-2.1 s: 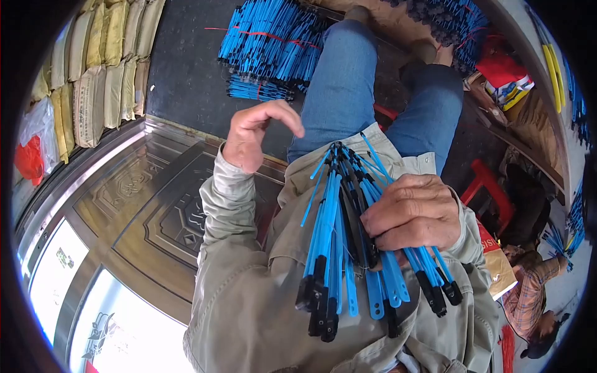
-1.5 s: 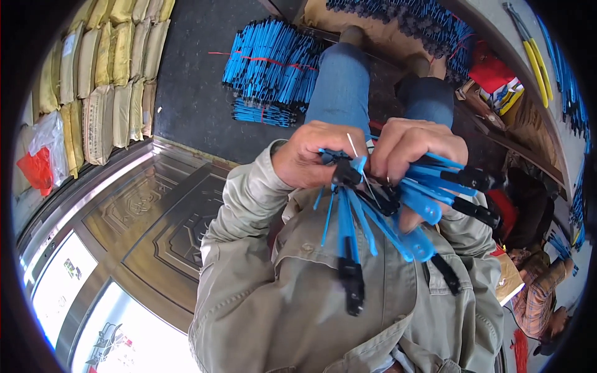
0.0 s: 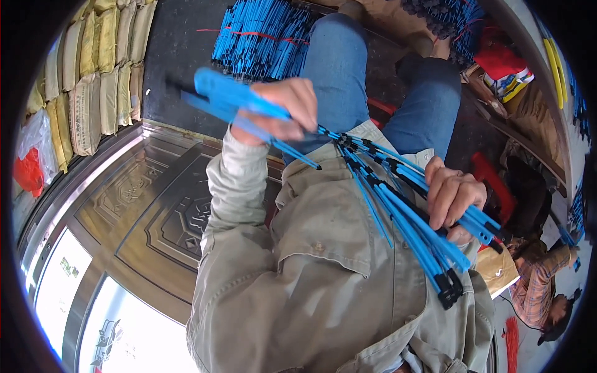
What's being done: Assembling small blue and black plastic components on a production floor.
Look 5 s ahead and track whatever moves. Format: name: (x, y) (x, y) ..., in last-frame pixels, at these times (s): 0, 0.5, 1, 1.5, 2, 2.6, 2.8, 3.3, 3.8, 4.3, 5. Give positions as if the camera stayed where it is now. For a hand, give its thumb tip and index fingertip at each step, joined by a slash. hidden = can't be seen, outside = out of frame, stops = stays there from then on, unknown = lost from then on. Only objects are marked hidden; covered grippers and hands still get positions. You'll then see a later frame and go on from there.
blue and black umbrella rib bundle: (378, 177) (368, 174) (368, 167) (376, 168) (395, 170) (386, 150) (356, 117) (343, 136) (357, 183) (354, 194) (378, 185)
left hand: (297, 130)/(303, 122) (336, 142)/(342, 130) (342, 131)/(352, 111) (351, 134)/(364, 114) (365, 147)/(377, 126) (360, 138)/(369, 110) (351, 117)/(360, 102) (326, 115)/(338, 123) (344, 201)/(337, 188) (352, 203)/(344, 192) (373, 200)/(367, 190)
right hand: (441, 236)/(447, 224) (392, 184)/(411, 173) (388, 173)/(408, 167) (393, 169)/(413, 168) (408, 146)/(421, 151) (406, 115)/(411, 115) (356, 85)/(357, 77) (346, 162)/(360, 137) (366, 190)/(391, 160) (369, 201)/(393, 178) (378, 190)/(392, 173)

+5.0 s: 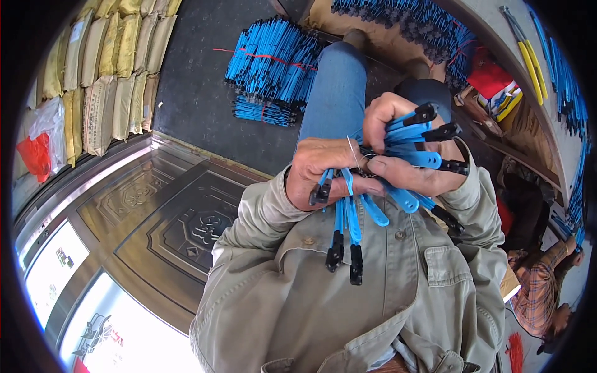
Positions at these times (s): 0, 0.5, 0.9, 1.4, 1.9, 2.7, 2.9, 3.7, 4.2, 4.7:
blue and black umbrella rib bundle: (378, 177) (379, 180) (360, 219) (363, 216) (344, 118) (315, 134) (320, 129) (346, 129) (386, 167) (386, 167)
grey plastic umbrella runner: hidden hidden hidden hidden hidden hidden hidden hidden (444, 110) (392, 153)
left hand: (374, 195)/(368, 186) (378, 198)/(372, 186) (360, 244)/(360, 225) (362, 240)/(366, 218) (340, 137)/(345, 104) (305, 147)/(323, 132) (308, 140)/(329, 121) (334, 143)/(358, 126) (380, 173)/(393, 153) (373, 170)/(392, 145)
right hand: (377, 175)/(389, 162) (373, 161)/(386, 161) (379, 220)/(390, 223) (384, 209)/(394, 214) (361, 104)/(366, 92) unknown

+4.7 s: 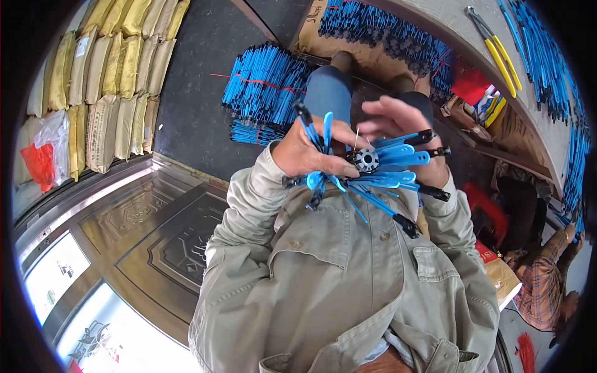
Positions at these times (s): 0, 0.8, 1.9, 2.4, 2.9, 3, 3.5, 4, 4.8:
blue and black umbrella rib bundle: (359, 173) (369, 182) (356, 187) (350, 191) (350, 183) (351, 181) (353, 185) (351, 197) (357, 198)
grey plastic umbrella runner: (366, 160) (375, 169) (359, 170) (354, 177) (352, 166) (350, 168) (354, 171) (364, 188) (370, 191)
left hand: (349, 177)/(364, 153) (357, 190)/(359, 167) (349, 196)/(345, 177) (339, 197)/(334, 178) (345, 191)/(337, 171) (343, 183)/(338, 161) (344, 189)/(351, 165) (342, 196)/(348, 178) (347, 187)/(349, 177)
right hand: (393, 159)/(382, 101) (373, 182)/(372, 157) (371, 180)/(361, 161) (368, 180)/(355, 165) (365, 191)/(353, 151) (365, 194)/(357, 137) (358, 189)/(366, 144) (363, 208)/(368, 181) (367, 208)/(372, 182)

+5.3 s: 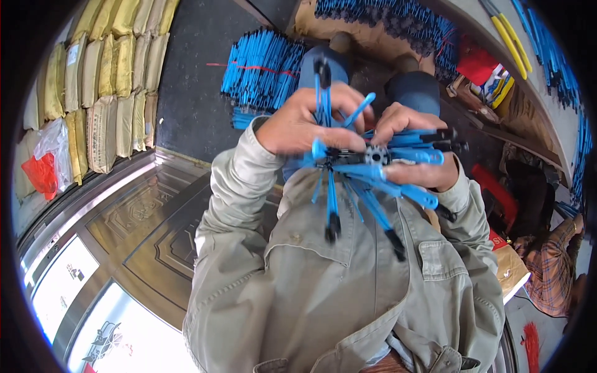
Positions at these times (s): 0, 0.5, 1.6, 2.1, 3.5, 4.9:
blue and black umbrella rib bundle: (364, 163) (335, 74) (482, 170) (437, 118) (369, 148) (341, 179)
grey plastic umbrella runner: (376, 157) hidden hidden hidden (366, 155) (338, 177)
left hand: (348, 132)/(356, 111) (321, 122)/(293, 78) (386, 184)/(388, 128) (361, 165)/(331, 99) (373, 202)/(357, 128) (357, 197)/(353, 171)
right hand: (377, 172)/(380, 141) (340, 78)/(352, 68) (529, 170)/(549, 171) (422, 128)/(460, 109) (351, 179)/(379, 154) (346, 187)/(351, 182)

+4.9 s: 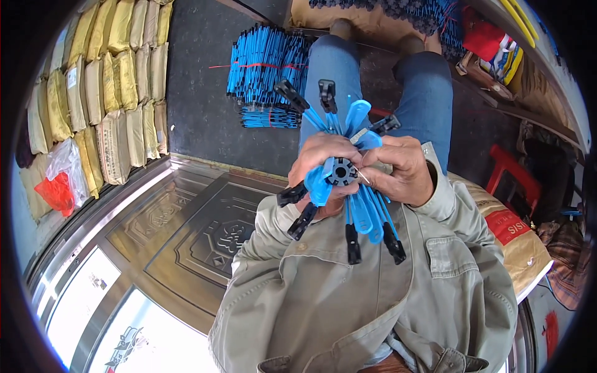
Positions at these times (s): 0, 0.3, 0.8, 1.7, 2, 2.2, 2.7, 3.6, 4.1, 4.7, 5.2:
blue and black umbrella rib bundle: (345, 173) (348, 165) (239, 150) (232, 165) (219, 166) (207, 178) (221, 151) (328, 119) (338, 113) (334, 106) (332, 102)
grey plastic umbrella runner: (340, 172) (343, 169) (262, 169) (171, 173) (172, 175) (182, 184) (222, 164) (320, 126) (329, 121) (327, 118) (325, 115)
yellow-handled pliers: (517, 17) (517, 17) (517, 17) (517, 17) (517, 17) (517, 17) (517, 17) (467, 44) (410, 66) (395, 74) (379, 95)
left hand: (363, 192)/(356, 163) (370, 185)/(360, 154) (211, 159)/(219, 132) (124, 187)/(122, 177) (134, 198)/(130, 181) (138, 208)/(134, 184) (241, 153)/(221, 138) (343, 129)/(339, 119) (347, 133)/(350, 113) (342, 133)/(344, 106) (345, 130)/(343, 100)
right hand: (352, 181)/(357, 175) (355, 170)/(365, 162) (365, 138)/(365, 140) (367, 155)/(357, 148) (372, 150)/(363, 142) (373, 146)/(365, 142) (393, 83)/(385, 76) (467, 67)/(465, 51) (423, 79)/(402, 59) (403, 70)/(390, 50) (392, 88)/(396, 72)

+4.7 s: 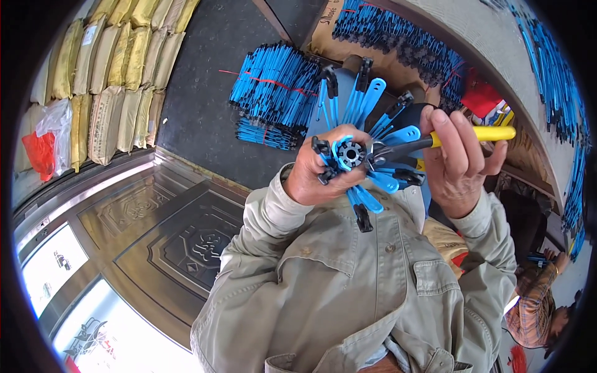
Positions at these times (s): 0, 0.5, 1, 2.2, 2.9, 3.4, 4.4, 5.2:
blue and black umbrella rib bundle: (359, 145) (358, 141) (366, 165) (368, 171) (365, 169) (366, 154) (356, 149) (370, 150)
grey plastic umbrella runner: (351, 154) (349, 151) (359, 171) (359, 176) (358, 176) (358, 164) (350, 157) (358, 161)
yellow-handled pliers: (434, 142) (416, 151) (423, 188) (413, 205) (412, 201) (409, 171) (382, 199) (422, 175)
left hand: (359, 168)/(370, 147) (362, 167)/(370, 142) (373, 201)/(387, 161) (373, 222)/(387, 169) (368, 221)/(387, 177) (384, 195)/(384, 156) (356, 180)/(367, 160) (373, 185)/(376, 161)
right hand: (422, 128)/(422, 112) (408, 139)/(418, 129) (435, 230)/(438, 202) (426, 230)/(417, 196) (441, 237)/(414, 210) (427, 179)/(425, 161) (396, 224)/(395, 233) (438, 200)/(444, 181)

